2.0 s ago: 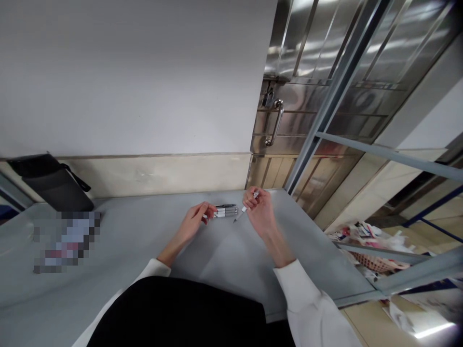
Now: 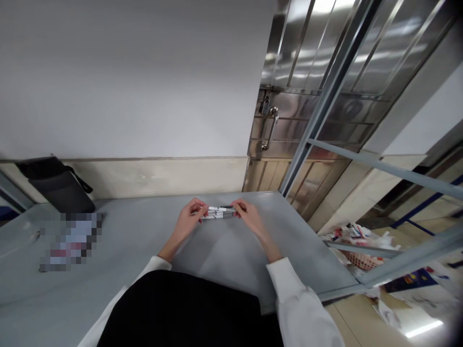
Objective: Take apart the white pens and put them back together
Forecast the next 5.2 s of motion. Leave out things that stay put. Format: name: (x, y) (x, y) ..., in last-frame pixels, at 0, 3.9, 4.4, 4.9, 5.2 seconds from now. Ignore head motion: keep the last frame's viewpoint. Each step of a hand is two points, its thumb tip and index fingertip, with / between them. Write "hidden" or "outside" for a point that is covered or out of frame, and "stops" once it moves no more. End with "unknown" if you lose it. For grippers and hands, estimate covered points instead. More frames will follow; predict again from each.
white pen with gray grip: (216, 209) (220, 244) stops
left hand: (209, 206)/(206, 209) (212, 224)/(215, 222) (215, 226)/(215, 226) (211, 216)/(212, 215) (210, 213)/(212, 211)

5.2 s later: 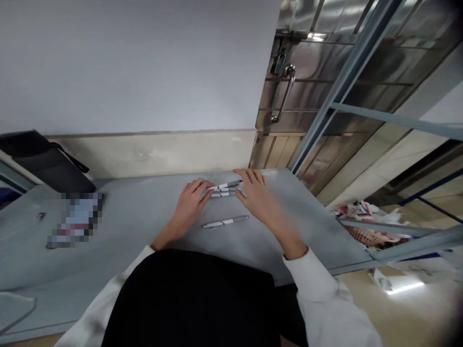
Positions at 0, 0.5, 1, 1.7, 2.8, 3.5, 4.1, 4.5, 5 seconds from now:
right hand: (239, 186)/(233, 173) (243, 190)/(231, 189) (240, 196)/(229, 197) (230, 187)/(228, 188) (228, 191)/(229, 188) (229, 190)/(229, 188) (233, 186)/(233, 185) (241, 179)/(239, 180) (247, 177)/(244, 179)

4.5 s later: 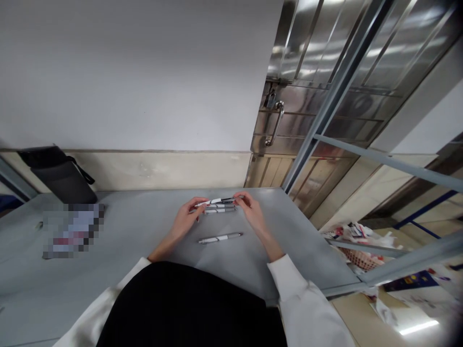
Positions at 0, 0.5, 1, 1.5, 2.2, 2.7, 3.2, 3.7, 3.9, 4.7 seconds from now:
right hand: (236, 196)/(235, 197) (242, 195)/(239, 196) (247, 195)/(244, 195) (247, 196)/(244, 196) (242, 202)/(239, 206) (241, 206)/(236, 209) (236, 213)/(231, 215) (246, 215)/(241, 218) (242, 224)/(240, 227) (237, 237)/(235, 238)

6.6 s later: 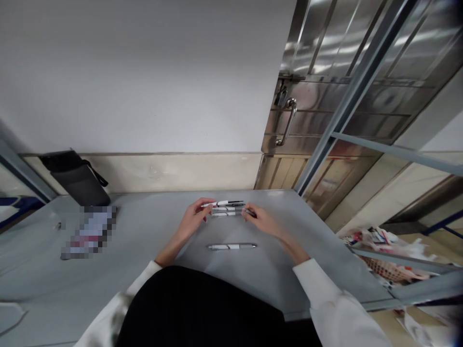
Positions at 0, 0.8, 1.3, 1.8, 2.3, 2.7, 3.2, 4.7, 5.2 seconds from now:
right hand: (243, 212)/(245, 218) (250, 202)/(248, 203) (246, 204)/(244, 205) (242, 205)/(241, 212) (260, 193)/(259, 207) (261, 193)/(261, 208) (257, 196)/(256, 197) (243, 204)/(242, 205) (259, 192)/(257, 204)

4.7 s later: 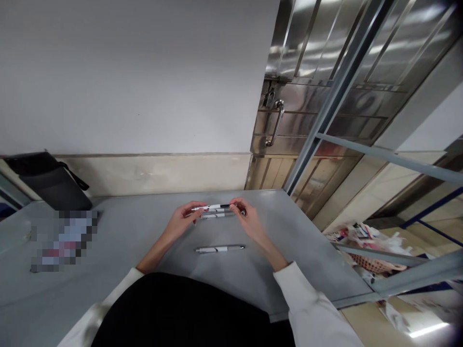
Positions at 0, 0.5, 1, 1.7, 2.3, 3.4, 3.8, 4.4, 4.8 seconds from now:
right hand: (231, 205)/(231, 206) (247, 192)/(246, 204) (245, 195)/(246, 209) (242, 200)/(238, 200) (230, 208)/(228, 206) stops

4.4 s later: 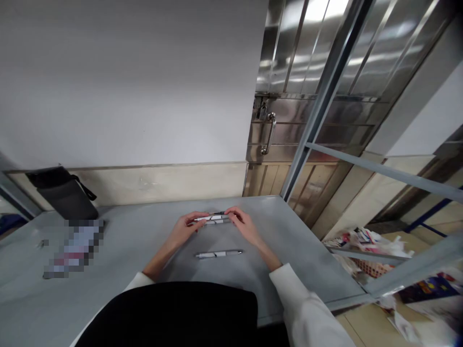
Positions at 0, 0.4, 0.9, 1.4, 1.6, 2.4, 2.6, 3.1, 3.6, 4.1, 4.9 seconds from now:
white pen with gray grip: (213, 218) (213, 219) (211, 216) (198, 223) (204, 220) (237, 208) (240, 207) (238, 208) (241, 208) (245, 206) (210, 218)
left hand: (207, 220)/(210, 216) (208, 222)/(210, 218) (205, 217)/(206, 209) (204, 213)/(204, 214) (207, 216)/(203, 220) (199, 211)/(199, 218) (199, 212)/(199, 219) (201, 214)/(202, 222) (202, 219)/(195, 229) (207, 223)/(202, 234) (210, 222)/(211, 213)
right hand: (228, 212)/(225, 216) (228, 212)/(224, 215) (225, 213)/(222, 216) (224, 215)/(218, 219) (218, 212)/(213, 212) (247, 187)/(247, 197) (250, 189)/(250, 198) (250, 192)/(249, 198) (254, 192)/(252, 199) (258, 193)/(255, 198) (212, 219)/(213, 218)

